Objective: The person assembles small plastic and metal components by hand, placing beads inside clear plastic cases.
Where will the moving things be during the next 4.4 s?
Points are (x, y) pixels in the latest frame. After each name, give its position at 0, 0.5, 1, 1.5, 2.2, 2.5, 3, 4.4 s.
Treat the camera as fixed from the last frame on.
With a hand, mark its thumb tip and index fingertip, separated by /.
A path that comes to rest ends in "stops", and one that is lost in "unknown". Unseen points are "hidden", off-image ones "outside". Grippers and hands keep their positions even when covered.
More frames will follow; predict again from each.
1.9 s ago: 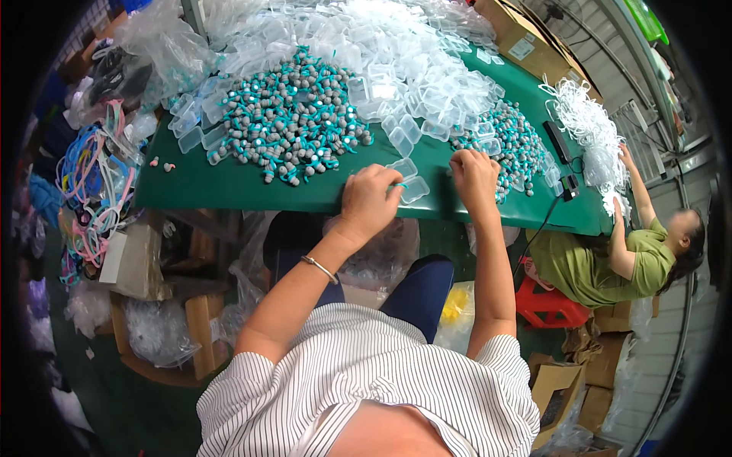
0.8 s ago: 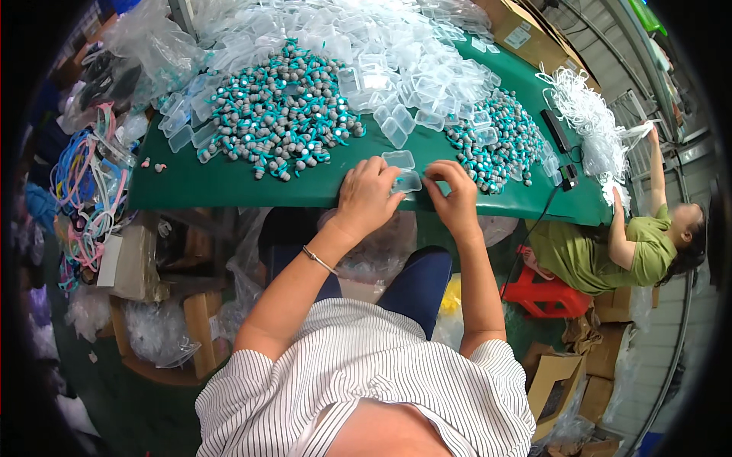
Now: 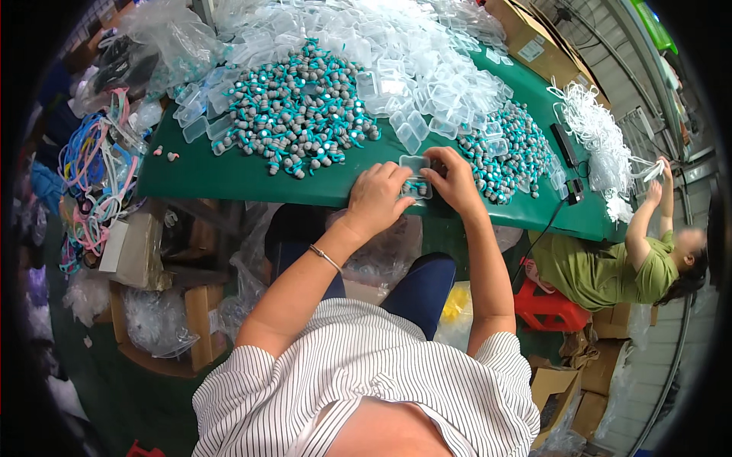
clear plastic case: (409, 130) (409, 130) (408, 130) (406, 176) (410, 185) (414, 184) (414, 185) (410, 241)
teal and grey earplug: hidden hidden hidden hidden (386, 155) (403, 187) (403, 196) hidden
left hand: (409, 200)/(411, 169) (414, 193)/(407, 185) (411, 215)/(403, 208) (373, 139)/(375, 138) (382, 159)/(380, 150) (402, 190)/(399, 183) (403, 203)/(405, 180) (408, 250)/(400, 240)
right hand: (424, 170)/(427, 155) (418, 201)/(421, 184) (409, 150)/(418, 109) (405, 189)/(402, 176) (464, 150)/(467, 149) (429, 191)/(432, 185) (430, 176)/(434, 166) (403, 148)/(419, 122)

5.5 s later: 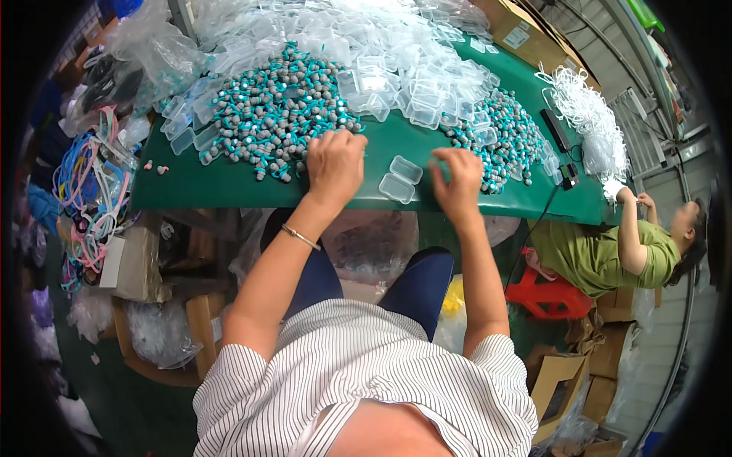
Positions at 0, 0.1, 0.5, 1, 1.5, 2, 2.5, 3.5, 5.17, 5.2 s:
clear plastic case: (424, 105) (424, 105) (424, 105) (424, 105) (424, 105) (424, 105) (424, 105) (424, 105) (404, 177) (405, 179)
teal and grey earplug: hidden hidden (365, 170) (388, 181) (395, 186) hidden hidden hidden hidden hidden
left hand: (361, 152)/(361, 146) (369, 165)/(368, 158) (360, 169)/(362, 162) (388, 183)/(387, 174) (392, 195)/(391, 173) (396, 195)/(397, 169) (391, 191)/(380, 192) (368, 147)/(366, 145) (399, 190)/(395, 162) (398, 191)/(394, 163)
right hand: (430, 167)/(433, 156) (449, 150)/(454, 141) (455, 134)/(460, 130) (419, 186)/(421, 180) (423, 172)/(422, 161) (408, 195)/(410, 175) (403, 148)/(408, 132) (428, 162)/(434, 154) (411, 177)/(412, 159) (411, 181)/(411, 163)

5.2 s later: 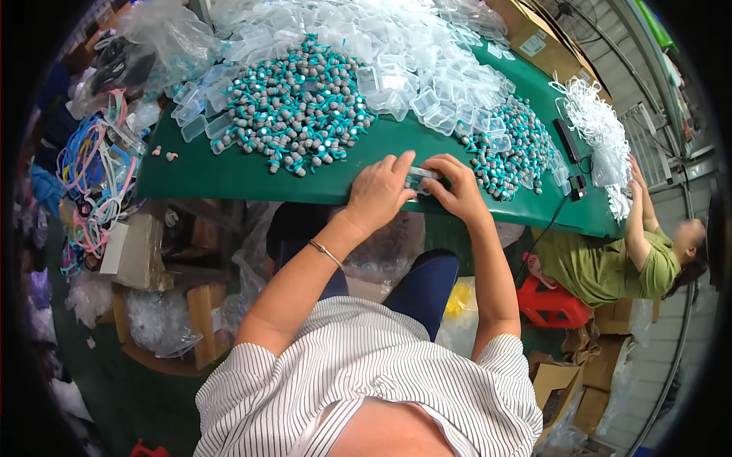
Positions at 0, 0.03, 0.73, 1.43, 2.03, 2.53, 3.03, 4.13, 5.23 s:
clear plastic case: (420, 179) (420, 181) (422, 229) hidden hidden hidden hidden hidden hidden
clear plastic case: hidden hidden (442, 121) (420, 172) (420, 172) (420, 170) (421, 182) hidden hidden
clear plastic case: hidden hidden hidden hidden hidden hidden hidden (423, 162) (415, 176)
teal and grey earplug: hidden hidden hidden hidden (473, 186) (422, 184) hidden hidden hidden
left hand: (413, 192)/(411, 164) (412, 192)/(411, 164) (424, 231)/(415, 219) (369, 150)/(369, 145) (374, 160)/(380, 153) (414, 192)/(414, 179) (415, 193)/(416, 167) (366, 139)/(367, 139) (390, 172)/(386, 167)
right hand: (426, 179)/(428, 162) (426, 184)/(427, 165) (439, 129)/(438, 121) (447, 187)/(449, 179) (469, 184)/(474, 179) (429, 189)/(430, 183) (425, 189)/(427, 168) (432, 184)/(435, 180) (442, 135)/(441, 136)

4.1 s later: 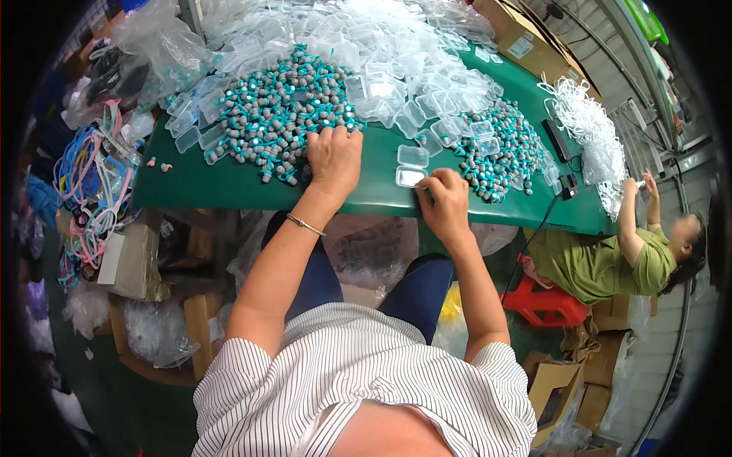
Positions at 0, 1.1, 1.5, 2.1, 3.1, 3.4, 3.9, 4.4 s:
clear plastic case: (412, 167) (404, 181) (404, 181) (413, 181) (418, 191) (416, 199) hidden hidden
clear plastic case: hidden hidden hidden hidden hidden hidden (439, 140) (394, 184)
teal and grey earplug: hidden (385, 172) (389, 175) (410, 188) hidden hidden hidden hidden
left hand: (355, 146)/(356, 146) (379, 178)/(376, 173) (386, 178)/(388, 171) (406, 197)/(405, 183) (409, 198)/(406, 181) (412, 201)/(400, 197) (376, 184)/(375, 179) (352, 144)/(354, 143)
right hand: (422, 188)/(424, 184) (430, 139)/(429, 140) (430, 141)/(433, 136) (427, 182)/(428, 176) (418, 200)/(419, 182) (425, 175)/(426, 168) (442, 159)/(444, 156) (407, 209)/(410, 204)

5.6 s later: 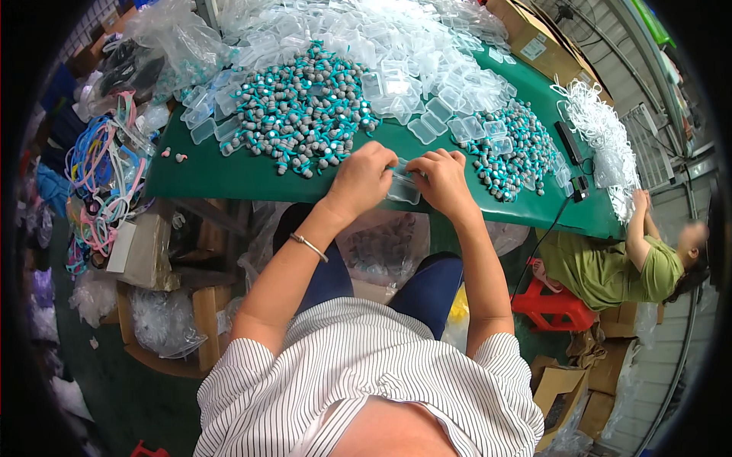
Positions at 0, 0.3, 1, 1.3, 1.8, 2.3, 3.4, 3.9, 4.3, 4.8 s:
clear plastic case: (404, 183) (407, 182) (409, 181) (410, 181) (418, 190) hidden hidden hidden hidden hidden
clear plastic case: (427, 127) (427, 127) (427, 127) (427, 127) (427, 127) (427, 130) (412, 149) stops
teal and grey earplug: (429, 158) (429, 158) (429, 158) (429, 158) (429, 158) hidden (433, 160) (429, 161) (428, 161) (414, 156)
left hand: (387, 169)/(392, 162) (394, 187)/(401, 179) (400, 204)/(400, 181) (400, 203)/(401, 179) (408, 195)/(405, 182) (410, 238)/(409, 229) (372, 336)/(405, 345) (368, 126)/(370, 122) (378, 150)/(375, 147) (400, 153)/(400, 145)
right hand: (416, 174)/(410, 170) (416, 174)/(412, 170) (430, 176)/(427, 168) (423, 172)/(424, 161) (417, 198)/(418, 182) (418, 154)/(423, 139) (433, 165)/(437, 152) (430, 167)/(431, 157) (430, 168)/(429, 157) (416, 162)/(418, 151)

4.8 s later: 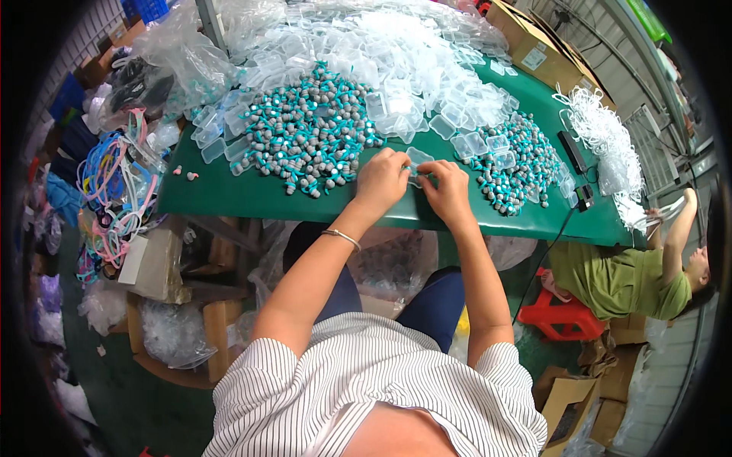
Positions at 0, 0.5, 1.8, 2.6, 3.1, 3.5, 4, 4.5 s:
clear plastic case: (417, 167) (421, 169) (432, 198) (431, 195) (421, 260) hidden hidden hidden
clear plastic case: hidden hidden hidden hidden (426, 173) (438, 182) (447, 196) (443, 197)
left hand: (407, 170)/(406, 163) (411, 185)/(411, 156) (427, 214)/(417, 210) (428, 203)/(420, 200) (418, 268)/(412, 258) (393, 181)/(393, 172) (382, 149)/(384, 145) (421, 195)/(420, 185)
right hand: (422, 180)/(424, 169) (430, 167)/(433, 154) (485, 89)/(496, 93) (452, 106)/(452, 91) (435, 191)/(441, 171) (446, 208)/(448, 199) (449, 218)/(445, 210) (484, 192)/(491, 185)

